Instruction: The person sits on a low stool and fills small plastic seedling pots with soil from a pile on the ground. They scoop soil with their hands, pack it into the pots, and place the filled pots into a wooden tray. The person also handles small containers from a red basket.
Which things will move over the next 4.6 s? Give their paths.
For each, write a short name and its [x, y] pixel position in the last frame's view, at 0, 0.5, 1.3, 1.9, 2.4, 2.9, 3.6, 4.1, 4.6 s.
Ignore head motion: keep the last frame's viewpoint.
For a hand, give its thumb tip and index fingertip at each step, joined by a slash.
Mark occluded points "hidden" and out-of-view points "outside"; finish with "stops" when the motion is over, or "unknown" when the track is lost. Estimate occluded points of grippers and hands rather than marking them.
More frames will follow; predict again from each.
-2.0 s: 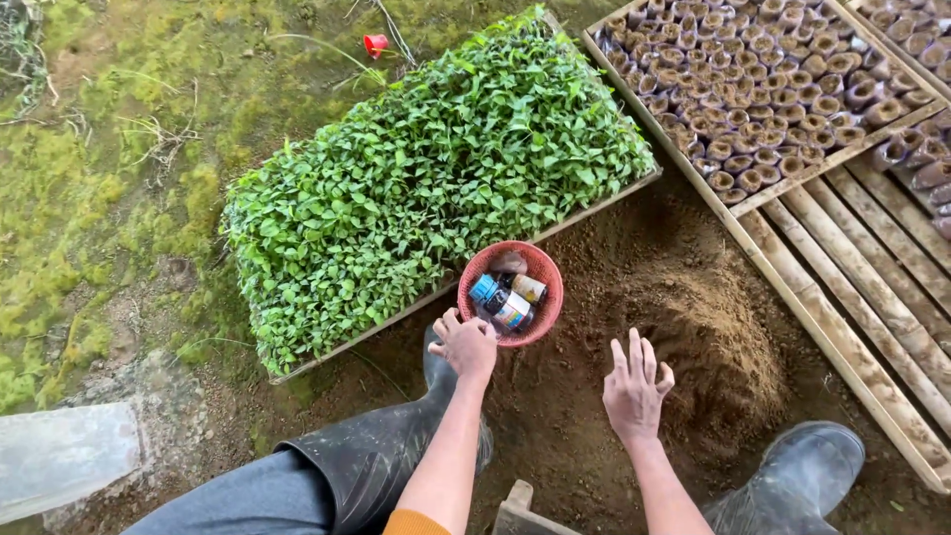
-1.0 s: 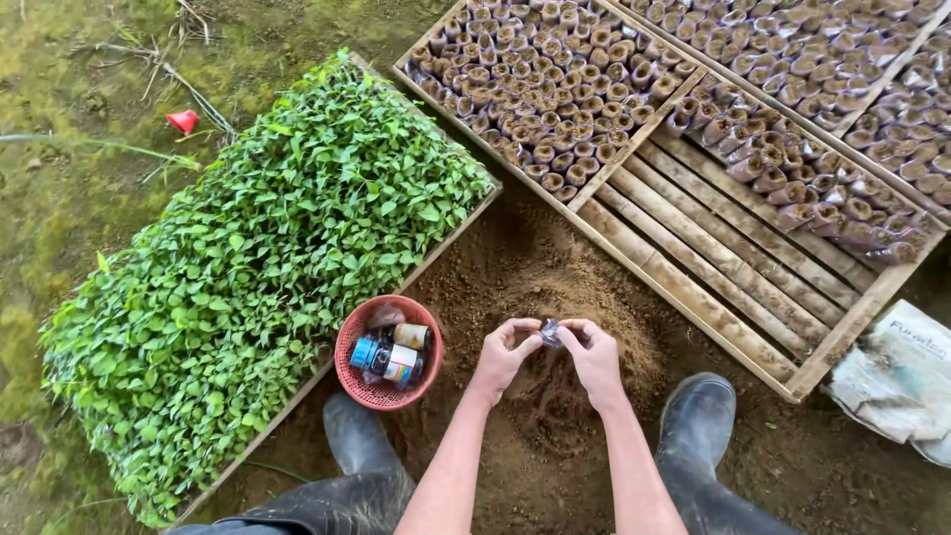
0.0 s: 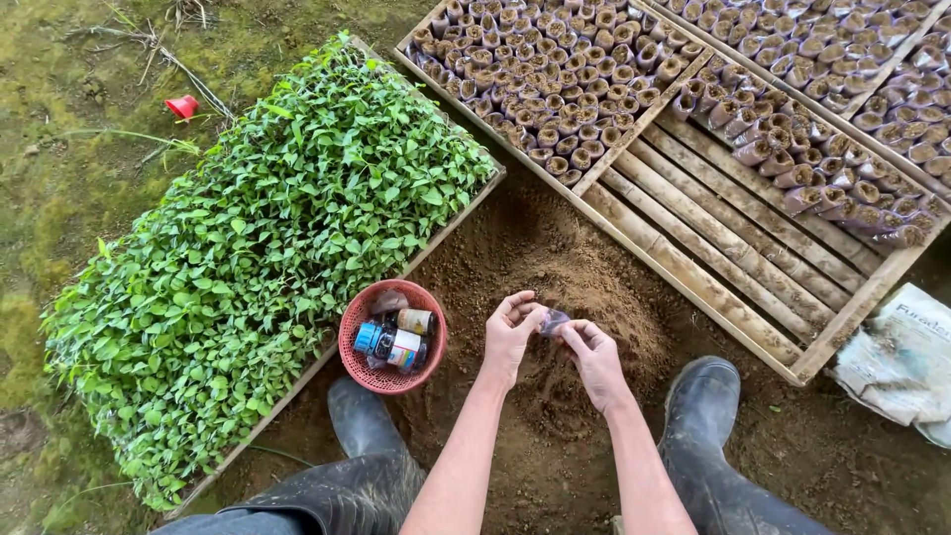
small plastic seedling pot: [553, 322] [554, 325] [540, 318] [530, 345] [522, 369] [535, 354] [526, 364] [504, 349] [502, 353]
left hand: [547, 310]/[535, 293] [557, 305]/[555, 294] [538, 312]/[523, 292] [503, 354]/[495, 336] [525, 404]/[517, 389] [539, 395]/[536, 376] [530, 400]/[532, 386] [517, 393]/[497, 385] [516, 390]/[498, 384]
right hand: [561, 329]/[557, 328] [565, 327]/[564, 330] [543, 332]/[564, 302] [506, 370]/[496, 347] [558, 364]/[546, 360] [567, 353]/[560, 336] [546, 353]/[544, 344] [532, 457]/[507, 429] [530, 385]/[525, 358]

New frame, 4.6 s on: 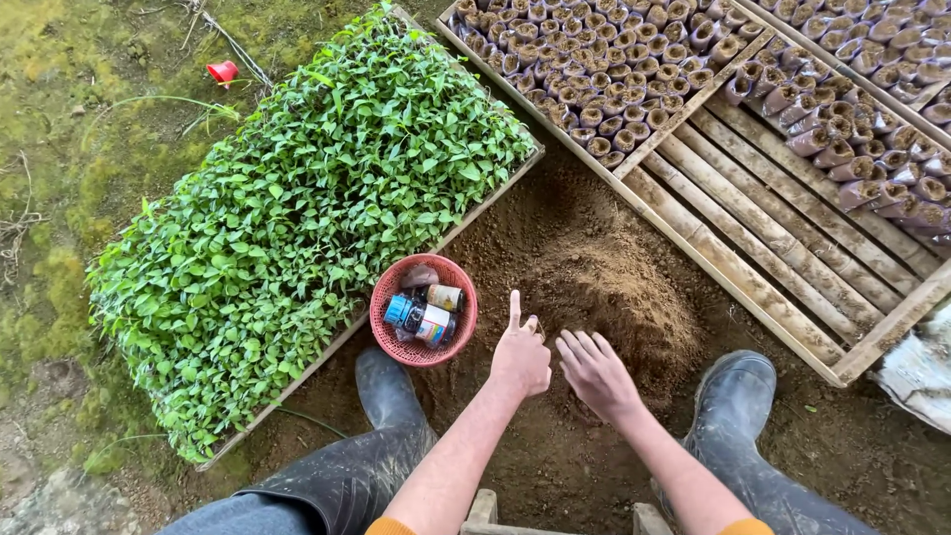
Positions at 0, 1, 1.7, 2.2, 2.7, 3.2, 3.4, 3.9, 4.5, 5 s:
small plastic seedling pot: [536, 333] [533, 345] [527, 339] [523, 334] [562, 343] [568, 341] [544, 340] [537, 339] [577, 338] [535, 334]
left hand: [550, 370]/[530, 364] [537, 380]/[531, 368] [573, 372]/[571, 354] [531, 376]/[520, 358] [562, 382]/[559, 369] [572, 386]/[567, 365] [552, 385]/[541, 365] [539, 380]/[532, 363] [576, 378]/[579, 349] [552, 381]/[536, 357]
right hand: [561, 367]/[557, 340] [558, 353]/[551, 326] [597, 348]/[575, 336] [546, 371]/[534, 343] [582, 340]/[580, 331] [592, 361]/[574, 341] [587, 348]/[575, 328] [591, 376]/[564, 359] [593, 339]/[576, 328] [576, 331]/[561, 318]

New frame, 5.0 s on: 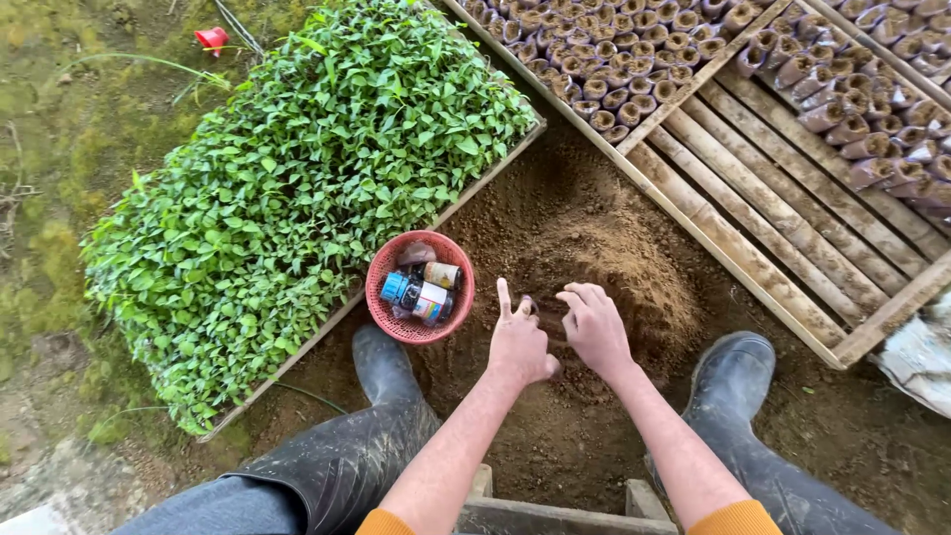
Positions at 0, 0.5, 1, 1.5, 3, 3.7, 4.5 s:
small plastic seedling pot: [532, 314] [536, 317] [557, 323] [558, 315] [510, 326] [558, 321] [584, 329]
left hand: [548, 361]/[533, 336] [546, 364]/[532, 343] [562, 368]/[556, 340] [555, 349]/[560, 344] [514, 302]/[523, 315] [567, 297]/[568, 311] [591, 317]/[587, 332]
right hand: [574, 311]/[558, 297] [583, 341]/[568, 328] [568, 320]/[548, 314] [576, 325]/[568, 319] [544, 331]/[537, 300] [554, 330]/[557, 306] [590, 340]/[589, 330]

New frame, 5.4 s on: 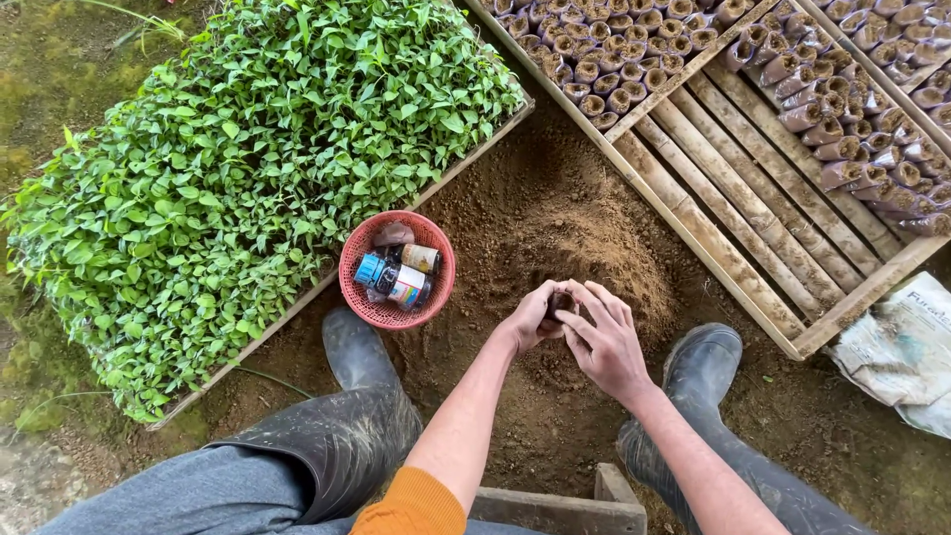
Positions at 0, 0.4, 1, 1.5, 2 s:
small plastic seedling pot: [559, 305] [525, 294] [484, 288] [541, 312] [556, 307]
left hand: [565, 286]/[572, 300] [526, 271]/[541, 280] [486, 268]/[500, 277] [548, 288]/[558, 300] [561, 283]/[570, 295]
right hand: [563, 327]/[556, 315] [559, 316]/[559, 290] [555, 336]/[533, 316] [542, 311]/[538, 297] [558, 322]/[563, 296]

